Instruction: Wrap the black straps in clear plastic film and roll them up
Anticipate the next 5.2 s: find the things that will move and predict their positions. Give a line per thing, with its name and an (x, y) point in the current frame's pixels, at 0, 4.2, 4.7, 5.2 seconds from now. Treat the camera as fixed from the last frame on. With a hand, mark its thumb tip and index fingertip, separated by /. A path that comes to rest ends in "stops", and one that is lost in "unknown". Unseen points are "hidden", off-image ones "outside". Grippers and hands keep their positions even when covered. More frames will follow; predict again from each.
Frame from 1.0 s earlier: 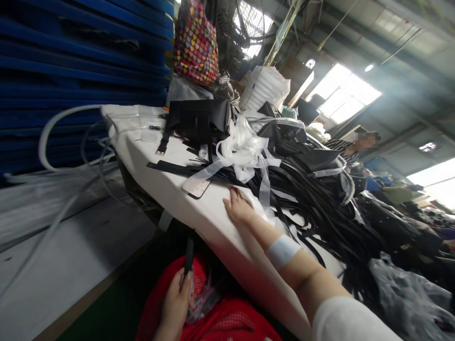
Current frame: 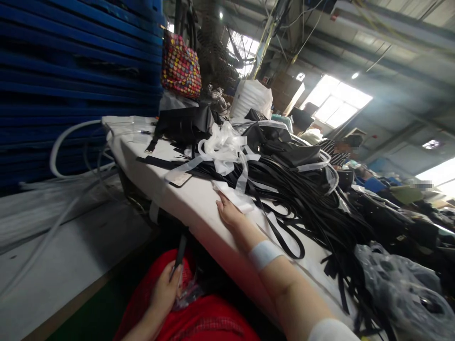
black strap in clear film: (180, 254) (171, 277) (172, 273) (165, 266)
left hand: (183, 264)/(181, 264) (176, 280)/(176, 279) (177, 277)/(177, 276) (166, 297)/(166, 284)

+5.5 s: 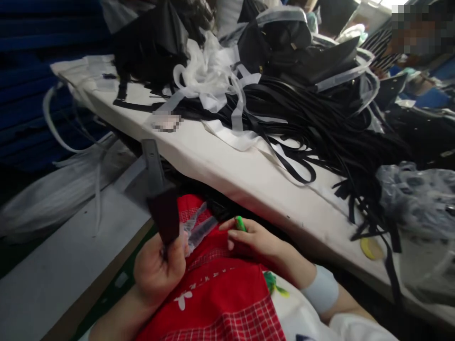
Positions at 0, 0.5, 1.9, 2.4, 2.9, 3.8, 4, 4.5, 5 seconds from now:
black strap in clear film: (166, 216) (262, 189) (294, 228) (355, 315) (349, 311) (355, 316) (357, 318) outside outside
black strap in clear film: (153, 170) (253, 169) (294, 214) hidden hidden hidden hidden (378, 328) (368, 335)
green lighter: (241, 224) (272, 212) (334, 244) outside outside outside outside outside outside
left hand: (183, 237)/(183, 230) (246, 199)/(251, 193) (285, 238)/(287, 230) (345, 314)/(336, 303) (344, 312)/(331, 300) (346, 317)/(335, 305) (344, 316)/(336, 306) (349, 338)/outside (323, 319)/outside
right hand: (229, 234)/(220, 232) (268, 214)/(256, 204) (349, 240)/(322, 252) outside outside/(371, 337) outside outside outside outside

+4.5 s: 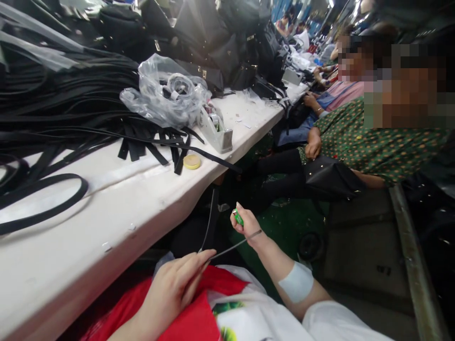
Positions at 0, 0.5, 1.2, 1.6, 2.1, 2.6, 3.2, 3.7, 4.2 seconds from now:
black strap in clear film: (224, 252) (226, 260) (210, 230) (210, 229) (211, 229) (211, 228) (211, 227) (210, 229) (203, 230)
black strap in clear film: (210, 225) (214, 235) hidden hidden hidden hidden hidden hidden hidden
green lighter: (238, 218) (239, 209) (232, 219) (229, 225) (228, 225) (228, 226) (236, 217) (227, 226) (228, 218)
left hand: (201, 269)/(215, 255) (192, 278)/(214, 263) (178, 276)/(198, 254) (178, 271)/(198, 251) (177, 273)/(197, 253) (175, 275)/(197, 252) (170, 278)/(197, 253) (171, 277)/(196, 253) (175, 274)/(193, 251)
right hand: (239, 202)/(234, 224) (226, 213)/(223, 212) (232, 208)/(224, 222) (228, 212)/(226, 232) (229, 212)/(226, 234) (228, 212)/(225, 233) (238, 203)/(232, 223) (225, 214)/(224, 232) (227, 208)/(220, 217)

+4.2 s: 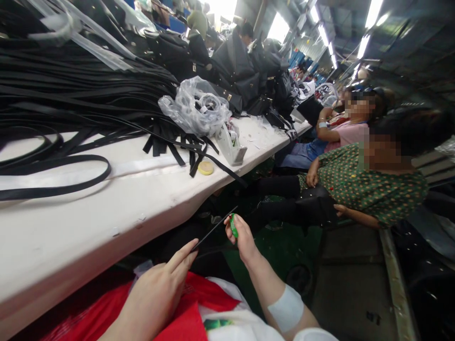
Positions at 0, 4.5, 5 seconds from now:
black strap in clear film: (209, 234) outside outside
left hand: (177, 273)/(196, 253) (115, 297)/(125, 264) unknown

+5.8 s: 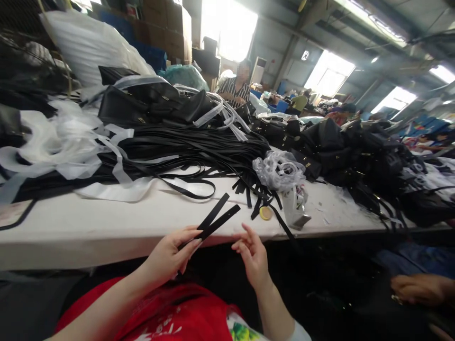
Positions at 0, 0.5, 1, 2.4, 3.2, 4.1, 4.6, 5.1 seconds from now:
black strap in clear film: (215, 225) (195, 250) (190, 241) (154, 256) (173, 227) (204, 229) (188, 179) (178, 145)
black strap in clear film: (210, 217) hidden hidden hidden (164, 227) (197, 223) (184, 171) (174, 136)
left hand: (201, 241)/(207, 237) (183, 255)/(196, 262) (185, 242)/(195, 252) (154, 221)/(168, 235) (111, 221)/(146, 208) unknown
right hand: (240, 246)/(242, 227) (217, 224)/(211, 231) (196, 240)/(188, 245) (156, 281)/(149, 249) (162, 245)/(162, 256) (180, 257)/(176, 245) unknown

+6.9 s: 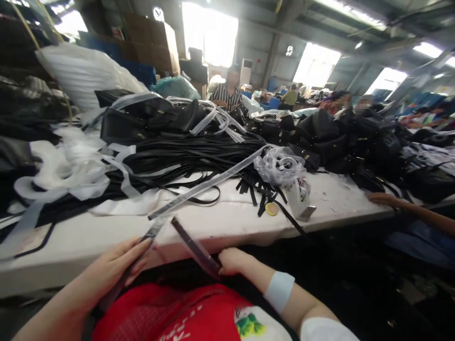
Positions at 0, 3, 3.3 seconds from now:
black strap in clear film: (196, 249) (177, 235) (167, 240)
right hand: (216, 271)/(217, 268) (189, 254)/(189, 253) unknown

